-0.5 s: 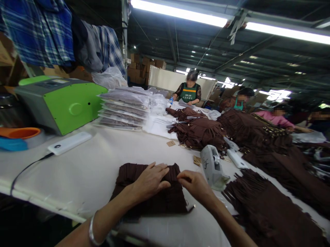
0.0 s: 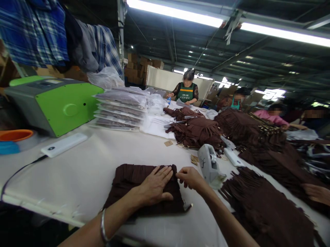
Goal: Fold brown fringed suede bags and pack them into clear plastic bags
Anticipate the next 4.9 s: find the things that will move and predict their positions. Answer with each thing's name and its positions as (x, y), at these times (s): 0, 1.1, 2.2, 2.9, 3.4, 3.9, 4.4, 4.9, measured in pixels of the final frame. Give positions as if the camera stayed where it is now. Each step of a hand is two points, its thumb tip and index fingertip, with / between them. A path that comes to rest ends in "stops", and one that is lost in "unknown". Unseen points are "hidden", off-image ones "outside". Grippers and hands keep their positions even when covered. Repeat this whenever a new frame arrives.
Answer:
brown fringed suede bag: (145, 189) (146, 190) (147, 188) (148, 189) (146, 192) (142, 192) (143, 190) (150, 172)
left hand: (172, 198)/(174, 173) (169, 160)/(171, 163) (174, 165)/(174, 164) (160, 161)/(168, 158) (135, 180)/(139, 165) (122, 196)/(130, 177) (115, 227)/(120, 183) (129, 167)/(132, 154)
right hand: (177, 175)/(179, 179) (175, 169)/(172, 162) (179, 162)/(175, 161) (182, 167)/(180, 168) (160, 181)/(163, 165) (157, 194)/(159, 173) (149, 208)/(151, 183) (151, 189)/(154, 166)

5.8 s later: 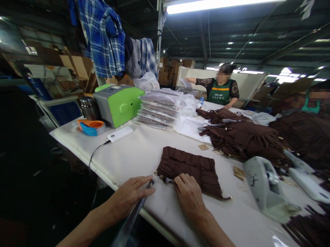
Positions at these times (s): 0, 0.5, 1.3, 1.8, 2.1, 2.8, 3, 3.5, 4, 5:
plastic-wrapped bag strap: (147, 189) (163, 193) (170, 182) (171, 174) (177, 166) (179, 166) (178, 174) (178, 180) (178, 178) (179, 184)
brown paper hang tag: hidden hidden hidden hidden hidden hidden hidden (152, 161) (179, 155) (179, 155)
left hand: (140, 196)/(154, 192) (155, 183)/(160, 181) (151, 175)/(155, 170) (151, 173)/(156, 168) (163, 176)/(163, 163) (164, 168)/(167, 165) (151, 164)/(152, 165) (164, 152)/(161, 150) (163, 160)/(161, 158) (168, 177)/(172, 168)
right hand: (178, 181)/(176, 186) (183, 187)/(180, 191) (186, 185)/(178, 177) (187, 175)/(180, 169) (192, 172)/(184, 165) (194, 174)/(187, 166) (194, 179)/(187, 171) (191, 186)/(189, 182) (191, 180)/(187, 178) (191, 183)/(190, 186)

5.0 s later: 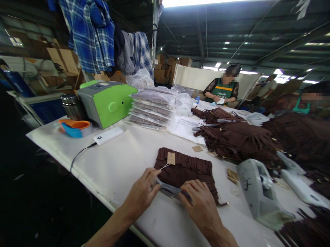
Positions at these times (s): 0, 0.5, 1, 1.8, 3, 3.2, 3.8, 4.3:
brown paper hang tag: (171, 158) (171, 158) (171, 158) (171, 158) (176, 165) (173, 161) (171, 157) (168, 157)
left hand: (158, 184)/(163, 173) (156, 159)/(151, 150) (170, 154)/(164, 146) (166, 150)/(166, 145) (160, 155)/(167, 155) (160, 155)/(168, 154) (153, 164)/(159, 162) (160, 183)/(167, 176)
right hand: (182, 190)/(182, 194) (231, 172)/(230, 168) (212, 163)/(212, 158) (200, 171)/(204, 160) (183, 160)/(183, 167) (179, 155)/(179, 161) (175, 152)/(176, 156) (172, 151)/(173, 154)

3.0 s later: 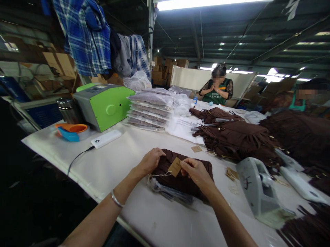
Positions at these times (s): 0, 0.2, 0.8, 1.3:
brown paper hang tag: (175, 167) (172, 162) (170, 159) (166, 159)
left hand: (158, 157)/(165, 157) (158, 157)/(167, 155) (151, 167)/(157, 164) (159, 186)/(165, 178)
right hand: (181, 162)/(182, 169) (178, 156)/(178, 162) (173, 153)/(175, 158) (171, 153)/(171, 155)

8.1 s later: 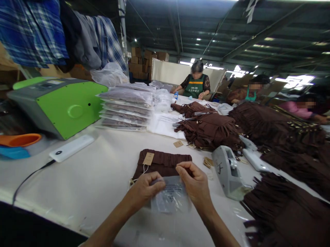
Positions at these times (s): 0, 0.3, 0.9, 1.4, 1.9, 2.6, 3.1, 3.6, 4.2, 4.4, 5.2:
brown fringed suede bag: (162, 170) (162, 170) (162, 170) (165, 184) (165, 189) (165, 188) (167, 188) (148, 166) stops
small clear plastic pouch: (169, 195) (168, 169) (165, 182) stops
left hand: (166, 182)/(162, 189) (158, 157)/(156, 161) (157, 149)/(156, 142) (159, 160)/(159, 159) (164, 179)/(167, 166) (155, 172)/(155, 160) (160, 181)/(161, 161) (159, 157)/(161, 146) (152, 143)/(154, 141) stops
right hand: (178, 167)/(177, 169) (177, 153)/(176, 156) (177, 147)/(177, 143) (171, 159)/(174, 163) (175, 170)/(173, 163) (185, 175)/(188, 165) (194, 174)/(197, 161) (158, 189)/(161, 166) (176, 138)/(173, 137) (174, 136)/(171, 136) (174, 133)/(175, 134)

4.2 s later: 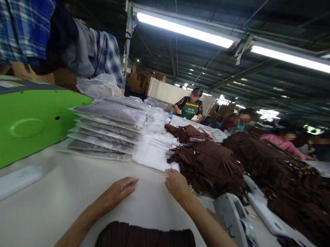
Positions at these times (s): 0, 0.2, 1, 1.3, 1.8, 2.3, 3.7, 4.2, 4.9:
large translucent plastic bag: (156, 152) (156, 152) (154, 152) (154, 153) (153, 152) (153, 153) (150, 173) (147, 174) (147, 175)
left hand: (136, 187)/(139, 181) (136, 186)/(140, 181) (133, 190)/(139, 182) (133, 190)/(139, 182) (134, 190)/(140, 183) (133, 191)/(140, 183) (138, 187)/(139, 179) (137, 180)/(136, 185) (135, 174)/(135, 187)
right hand: (170, 177)/(165, 173) (167, 171)/(163, 169) (167, 166)/(169, 167) (166, 166)/(170, 168) (159, 166)/(159, 163) (158, 162)/(161, 161) (161, 184)/(161, 187) (139, 194)/(138, 183) (140, 188)/(137, 189)

